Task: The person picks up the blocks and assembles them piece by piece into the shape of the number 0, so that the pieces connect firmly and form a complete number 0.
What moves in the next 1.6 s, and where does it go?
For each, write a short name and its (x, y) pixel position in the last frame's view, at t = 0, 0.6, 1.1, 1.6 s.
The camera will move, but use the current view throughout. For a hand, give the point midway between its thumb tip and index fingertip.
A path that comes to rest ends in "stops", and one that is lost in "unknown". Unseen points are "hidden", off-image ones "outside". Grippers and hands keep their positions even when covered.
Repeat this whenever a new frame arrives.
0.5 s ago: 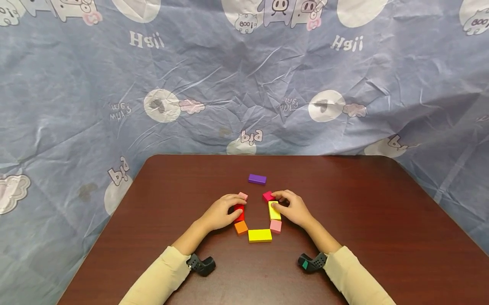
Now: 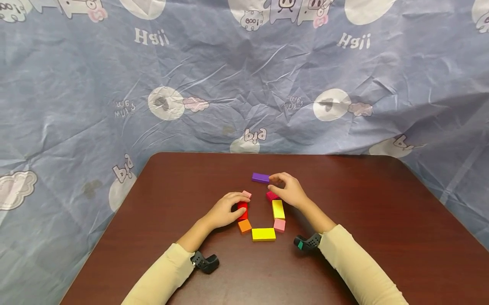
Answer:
purple rectangular block: (261, 178) (261, 177) (257, 183) (257, 189)
right hand: (274, 184) (263, 177) (261, 183) (261, 189)

